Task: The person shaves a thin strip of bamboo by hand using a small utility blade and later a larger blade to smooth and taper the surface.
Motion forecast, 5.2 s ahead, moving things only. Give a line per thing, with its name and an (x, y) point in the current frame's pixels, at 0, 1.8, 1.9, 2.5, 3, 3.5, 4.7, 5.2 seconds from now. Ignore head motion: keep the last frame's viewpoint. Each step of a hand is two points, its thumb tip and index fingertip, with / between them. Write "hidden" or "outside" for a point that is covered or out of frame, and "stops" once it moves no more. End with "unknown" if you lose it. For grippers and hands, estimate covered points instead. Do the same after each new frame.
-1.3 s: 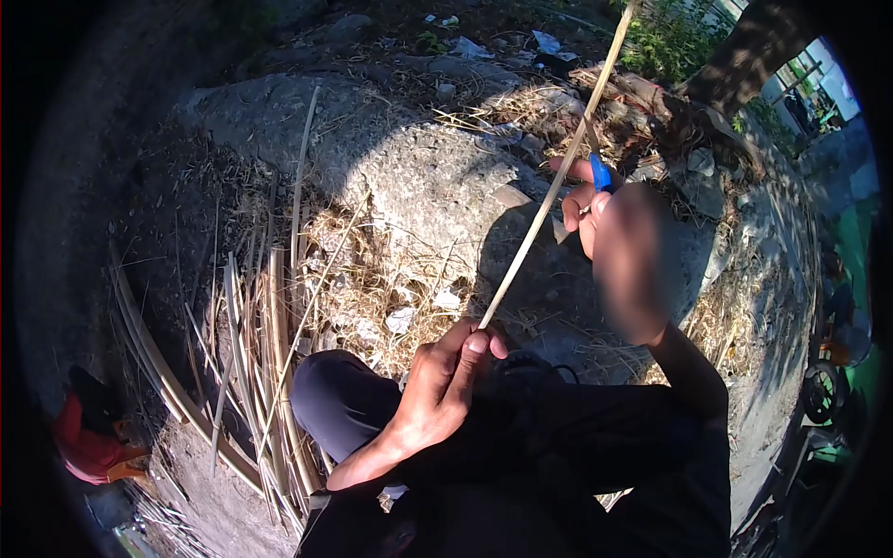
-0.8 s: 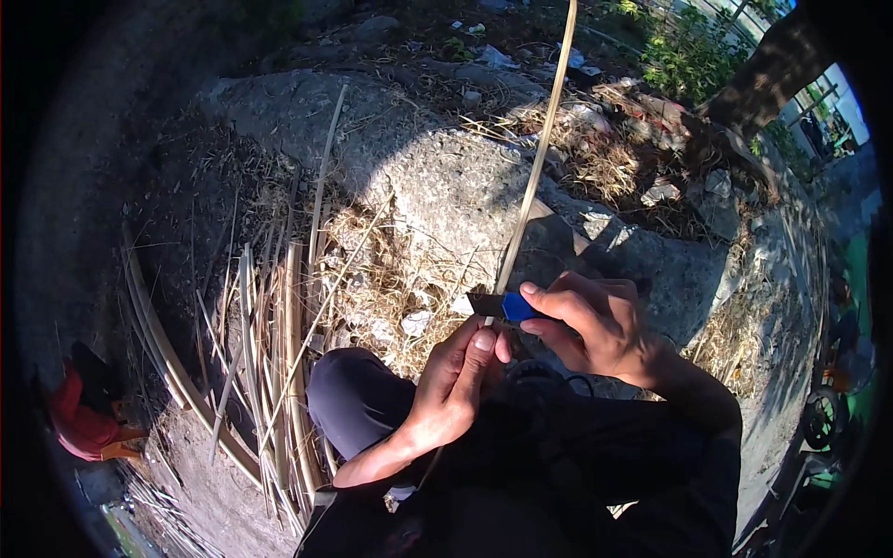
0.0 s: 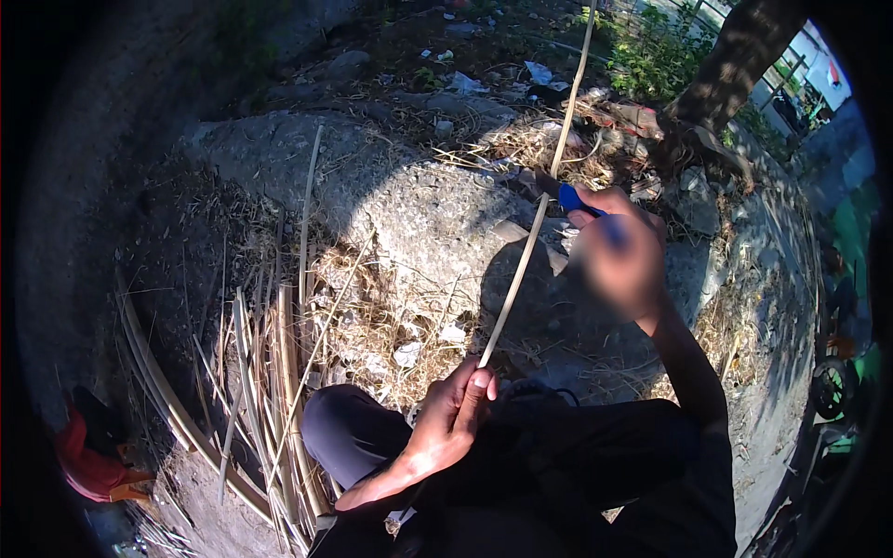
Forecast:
thin bamboo strip: (526, 255) (524, 276) (530, 273) (493, 266) (494, 257) (492, 260) (491, 281) (523, 266)
blue utility knife: (586, 211) (546, 266) (554, 260) (508, 338) (510, 322) (518, 284) (591, 188) (601, 212)
left hand: (487, 375)/(489, 398) (507, 373)/(505, 353) (507, 373)/(507, 357) (480, 358)/(492, 380) (478, 361)/(486, 384) (476, 356)/(479, 375) (440, 397)/(442, 408) (488, 377)/(479, 354)
right hand: (579, 212)/(587, 195) (509, 303)/(511, 293) (512, 296)/(513, 285) (502, 354)/(502, 322) (504, 337)/(506, 307) (517, 290)/(522, 265) (575, 165)/(558, 166) (555, 219)/(554, 211)

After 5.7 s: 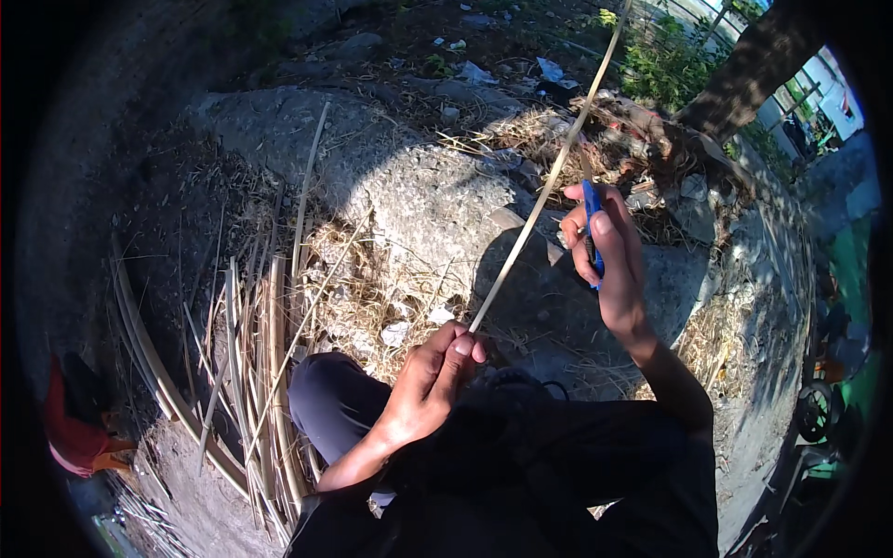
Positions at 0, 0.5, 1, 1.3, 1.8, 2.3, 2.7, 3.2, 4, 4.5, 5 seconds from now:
thin bamboo strip: (525, 234) (504, 231) (519, 239) (509, 241) (479, 234) (478, 236) (473, 236) (505, 266) (493, 258) (512, 226) (506, 226)
blue utility knife: (594, 223) (524, 276) (559, 234) (541, 243) (497, 310) (491, 309) (489, 300) (594, 154) (562, 199) (568, 208) (508, 294)
left hand: (469, 338)/(478, 360) (457, 334)/(471, 350) (463, 340)/(474, 347) (458, 338)/(471, 363) (438, 330)/(463, 354) (445, 336)/(457, 360) (441, 331)/(452, 356) (459, 359)/(463, 381) (451, 364)/(454, 375) (472, 315)/(490, 326) (464, 317)/(483, 334)
right hand: (570, 221)/(569, 195) (493, 295)/(503, 268) (521, 249)/(518, 249) (526, 265)/(518, 236) (488, 329)/(490, 298) (487, 322)/(475, 301) (492, 311)/(477, 292) (586, 149)/(595, 146) (527, 212)/(522, 197) (551, 233)/(536, 215) (504, 307)/(496, 269)

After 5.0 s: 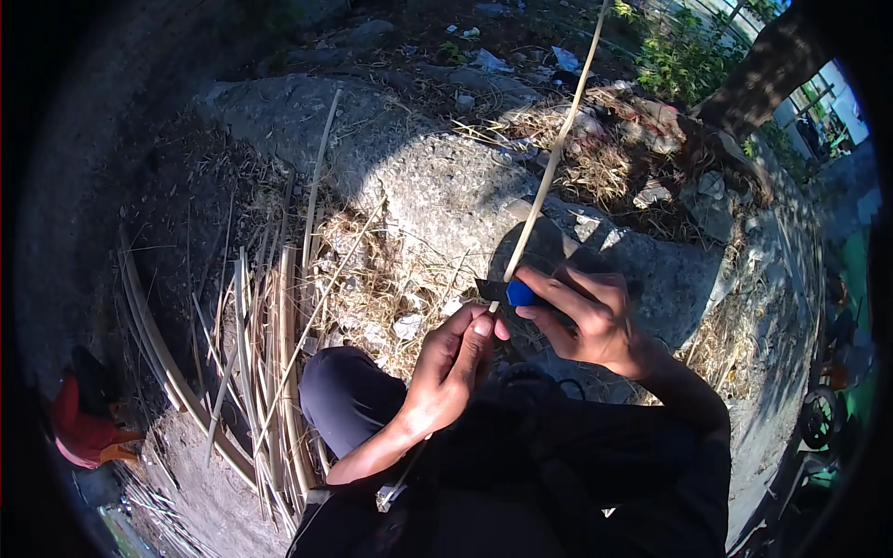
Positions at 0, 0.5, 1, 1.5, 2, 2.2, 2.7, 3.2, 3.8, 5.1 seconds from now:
thin bamboo strip: (530, 223) (522, 240) (471, 275) (464, 284) (462, 309) (464, 313) (452, 324) (456, 334) (463, 340) (448, 341)
blue utility knife: (529, 293) (563, 229) (524, 201) (546, 235) (577, 302) stops
machete with dark handle: (565, 243) (565, 243) (565, 243) (565, 243) (582, 244) (574, 245) (560, 236) (449, 280) (473, 257) (565, 221)
left hand: (485, 320)/(504, 337) (484, 326)/(493, 345) (460, 313)/(464, 333) (460, 309)/(468, 325) (458, 322)/(461, 332) (461, 324)/(464, 336) (457, 324)/(462, 334) (459, 332)/(465, 345) (464, 343)/(463, 353) (449, 355)/(451, 355)
right hand: (526, 309)/(520, 270) (551, 250)/(552, 214) (528, 210)/(523, 190) (559, 246)/(543, 235) (597, 279)/(608, 257) (601, 289)/(610, 266) (574, 305)/(583, 307) (504, 323)/(503, 299) (509, 308)/(509, 286) (536, 274)/(550, 283)

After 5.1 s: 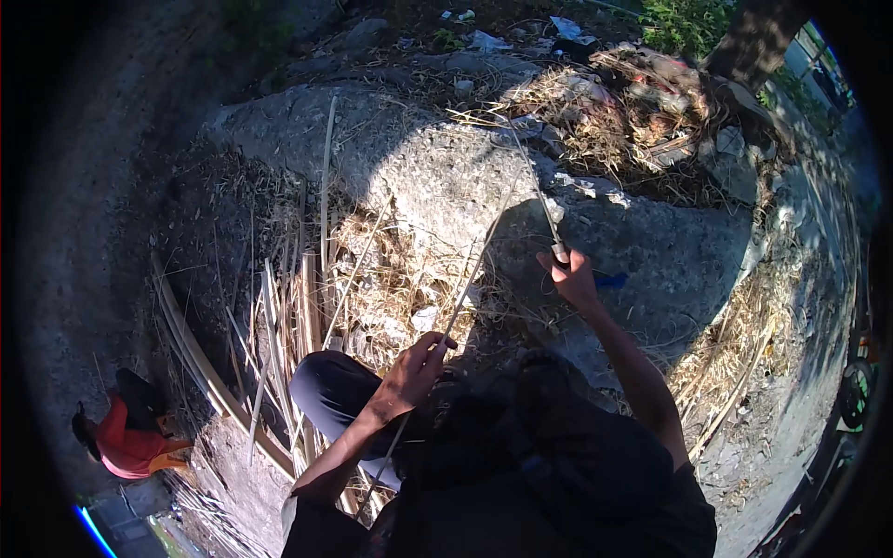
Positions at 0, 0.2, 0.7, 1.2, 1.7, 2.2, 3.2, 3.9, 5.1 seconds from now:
thin bamboo strip: (445, 335) (456, 336) (408, 330) (369, 340) (391, 367) (417, 361) (410, 363) (426, 350) (422, 356)
machete with dark handle: (541, 202) (541, 184) (588, 190) (555, 220) (523, 224) (418, 260) (409, 261) (419, 245) (441, 239)
left hand: (445, 349)/(451, 348) (444, 359)/(448, 348) (463, 434)/(462, 418) (379, 373)/(366, 308) (324, 359)/(396, 365) (332, 378)/(398, 381) (337, 375)/(400, 380) (343, 369)/(417, 369) (350, 369)/(414, 374)
right hand: (540, 257)/(557, 265) (521, 253)/(535, 262) (531, 223)/(545, 232) (513, 245)/(523, 258) (524, 314)/(533, 315) (483, 340)/(495, 339) (482, 331)/(492, 327) (481, 331)/(486, 323) (490, 317)/(503, 315)

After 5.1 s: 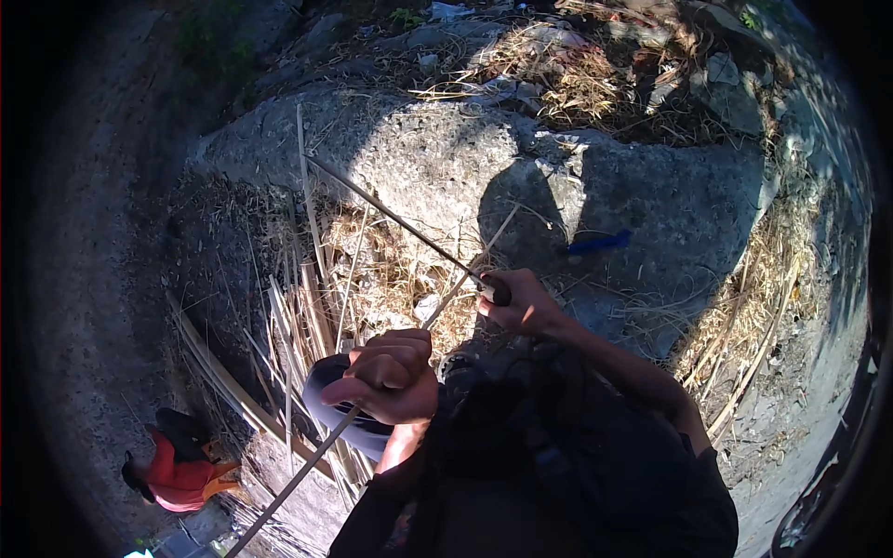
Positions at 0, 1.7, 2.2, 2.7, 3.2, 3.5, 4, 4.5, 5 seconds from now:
thin bamboo strip: (388, 371) (344, 338) (379, 352) (392, 356) (378, 350) stops
machete with dark handle: (413, 232) (463, 188) (390, 236) (403, 234) (423, 211) (400, 223) (401, 218) (432, 215) (425, 204)
left hand: (313, 398)/(387, 388) (274, 332)/(341, 346) (299, 362)/(375, 372) (336, 385)/(382, 376) (316, 363)/(379, 369) (314, 353)/(374, 357) (297, 367)/(382, 369) (304, 372)/(381, 369) (310, 369)/(385, 368)
right hand: (480, 304)/(494, 300) (488, 261)/(502, 259) (470, 313)/(480, 304) (485, 303)/(494, 296) (481, 288)/(493, 281) (481, 300)/(495, 292) (466, 299)/(476, 296) (473, 293)/(487, 295) (475, 290)/(488, 292)

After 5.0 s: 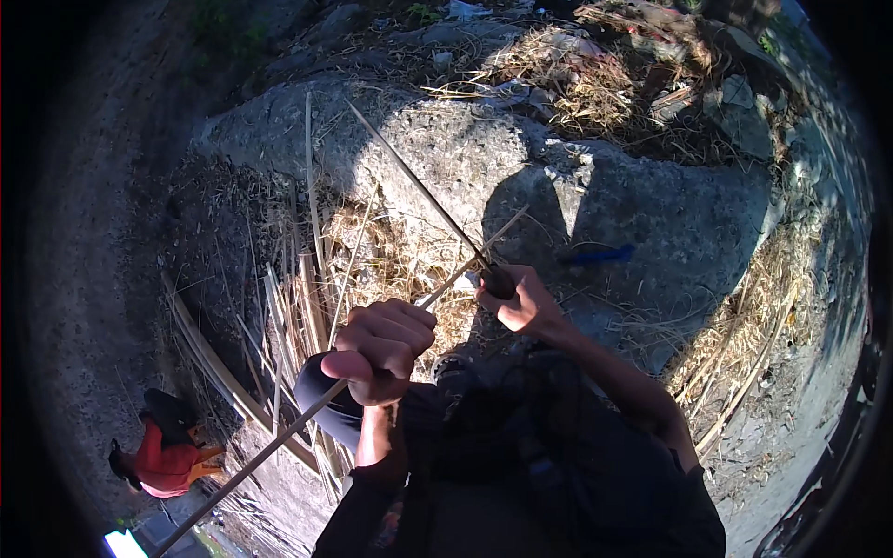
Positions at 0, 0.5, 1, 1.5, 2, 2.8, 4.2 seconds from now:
thin bamboo strip: (377, 349) (361, 306) (321, 266) (306, 270) (345, 222) (333, 252) (384, 288)
blue utility knife: (599, 255) (599, 255) (599, 255) (599, 255) (599, 255) (674, 129) (499, 135)
machete with dark handle: (434, 204) (433, 191) (473, 171) (590, 188) (587, 195) stops
left hand: (309, 370)/(384, 370) (273, 318)/(359, 330) (243, 254)/(323, 274) (232, 255)/(306, 244) (234, 248)/(297, 235) (305, 239)/(304, 222) (381, 276)/(401, 269)
right hand: (477, 294)/(490, 297) (474, 276)/(493, 280) (491, 253)/(502, 257) (616, 229)/(630, 222) (629, 258)/(626, 238) (679, 141)/(660, 127) (497, 168)/(520, 163)

